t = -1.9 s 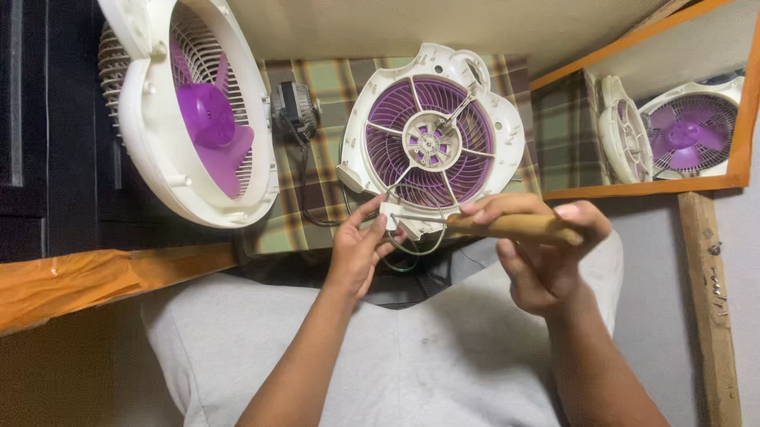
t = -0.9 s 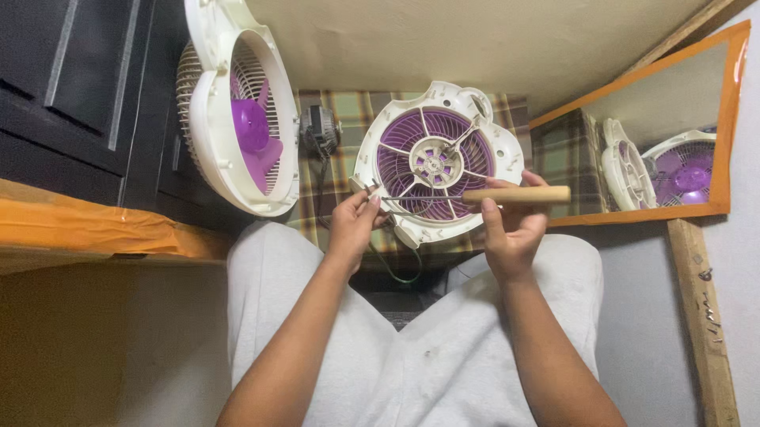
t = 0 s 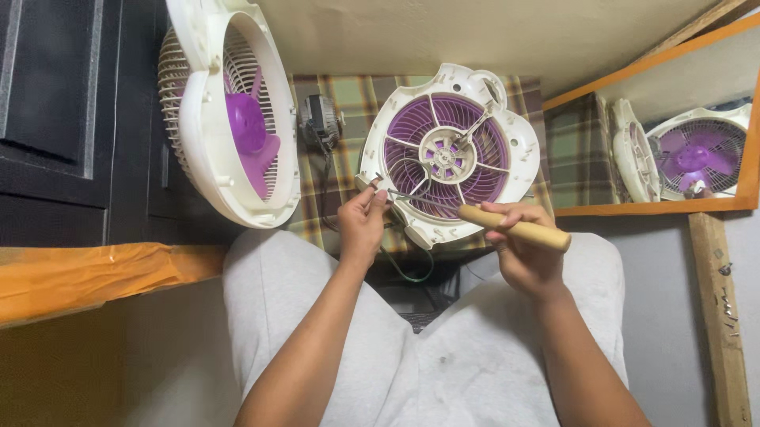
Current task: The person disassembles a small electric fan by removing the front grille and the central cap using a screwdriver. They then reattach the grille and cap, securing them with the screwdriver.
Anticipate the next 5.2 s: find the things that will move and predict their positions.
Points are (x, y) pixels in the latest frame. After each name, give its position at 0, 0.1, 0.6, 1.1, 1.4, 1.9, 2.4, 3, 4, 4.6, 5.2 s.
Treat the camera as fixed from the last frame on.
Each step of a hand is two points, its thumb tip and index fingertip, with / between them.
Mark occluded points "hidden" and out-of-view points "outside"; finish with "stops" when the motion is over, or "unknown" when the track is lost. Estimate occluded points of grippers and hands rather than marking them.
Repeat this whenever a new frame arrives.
white electric plug with cord: (382, 190) (382, 188) (376, 184) (393, 210) (394, 214) (388, 205) (363, 181) (351, 187) (373, 188) (373, 191) (375, 199)
wooden-handled screwdriver: (477, 217) (475, 220) (472, 222) (490, 326) (493, 327) (479, 319) (490, 207) (447, 220) (479, 192) (470, 208) (465, 221)
left hand: (385, 191)/(382, 178) (384, 189)/(380, 176) (378, 184)/(373, 170) (387, 222)/(383, 193) (386, 224)/(383, 196) (380, 215)/(377, 189) (362, 185)/(354, 167) (348, 185)/(345, 174) (369, 190)/(370, 187) stops
right hand: (487, 232)/(502, 221) (483, 239)/(495, 233) (479, 237)/(490, 221) (521, 360)/(519, 356) (524, 353)/(511, 350) (509, 356)/(501, 346) (509, 222)/(549, 204) (452, 233)/(477, 223) (481, 204)/(573, 177) (463, 215)/(495, 189) (470, 226)/(473, 203)

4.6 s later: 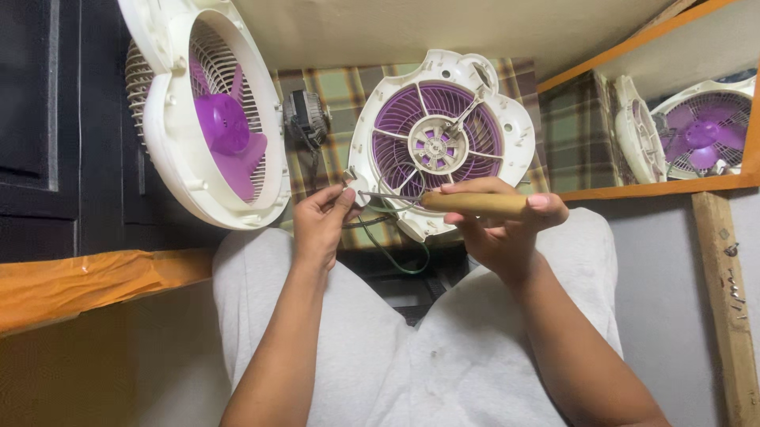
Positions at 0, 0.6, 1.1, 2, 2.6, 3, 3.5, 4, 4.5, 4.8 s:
white electric plug with cord: (359, 191) (361, 198) (360, 191) (357, 193) (352, 185) (368, 189) (370, 192) (372, 188) stops
wooden-handled screwdriver: (449, 203) (443, 217) (449, 208) (440, 219) (534, 160) (536, 143) (523, 144) (514, 149) (509, 156) (503, 158)
left hand: (352, 191)/(355, 185) (358, 192)/(361, 187) (356, 187)/(352, 176) (353, 184)/(356, 177) (335, 181)/(348, 173) (377, 203)/(361, 171) (389, 204)/(361, 180) (384, 198)/(364, 175) (369, 186)/(371, 163) (377, 191)/(373, 167)
right hand: (444, 210)/(470, 182) (449, 222)/(449, 198) (446, 216)/(516, 206) (442, 232)/(458, 225) (597, 153)/(622, 131) (599, 132)/(589, 122) (589, 126)/(580, 116) (582, 134)/(579, 123) (576, 139)/(581, 119) (568, 143)/(579, 120)

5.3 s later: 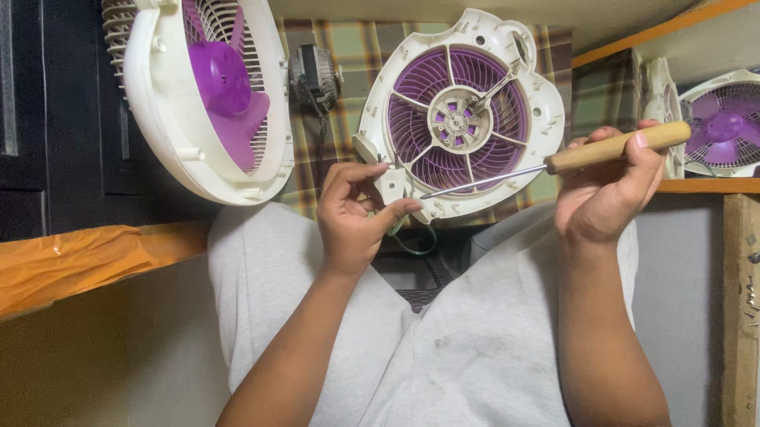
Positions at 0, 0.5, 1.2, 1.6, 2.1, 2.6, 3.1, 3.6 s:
white electric plug with cord: (393, 186) (395, 189) (397, 189) (382, 167) (402, 181) stops
wooden-handled screwdriver: (556, 163) (544, 159) (543, 159) (556, 154) (553, 161) (557, 165) (550, 188) (553, 217)
left hand: (414, 203)/(388, 167) (420, 206)/(394, 173) (420, 205)/(396, 173) (378, 174)/(373, 142) (406, 197)/(384, 156) (404, 192)/(388, 161) (407, 191)/(388, 155) (403, 186)/(396, 152)
right hand: (640, 142)/(644, 122) (625, 142)/(635, 126) (630, 143)/(640, 123) (645, 142)/(652, 124) (641, 148)/(650, 128) (636, 157)/(671, 138) (616, 187)/(665, 173) (569, 227)/(672, 239)

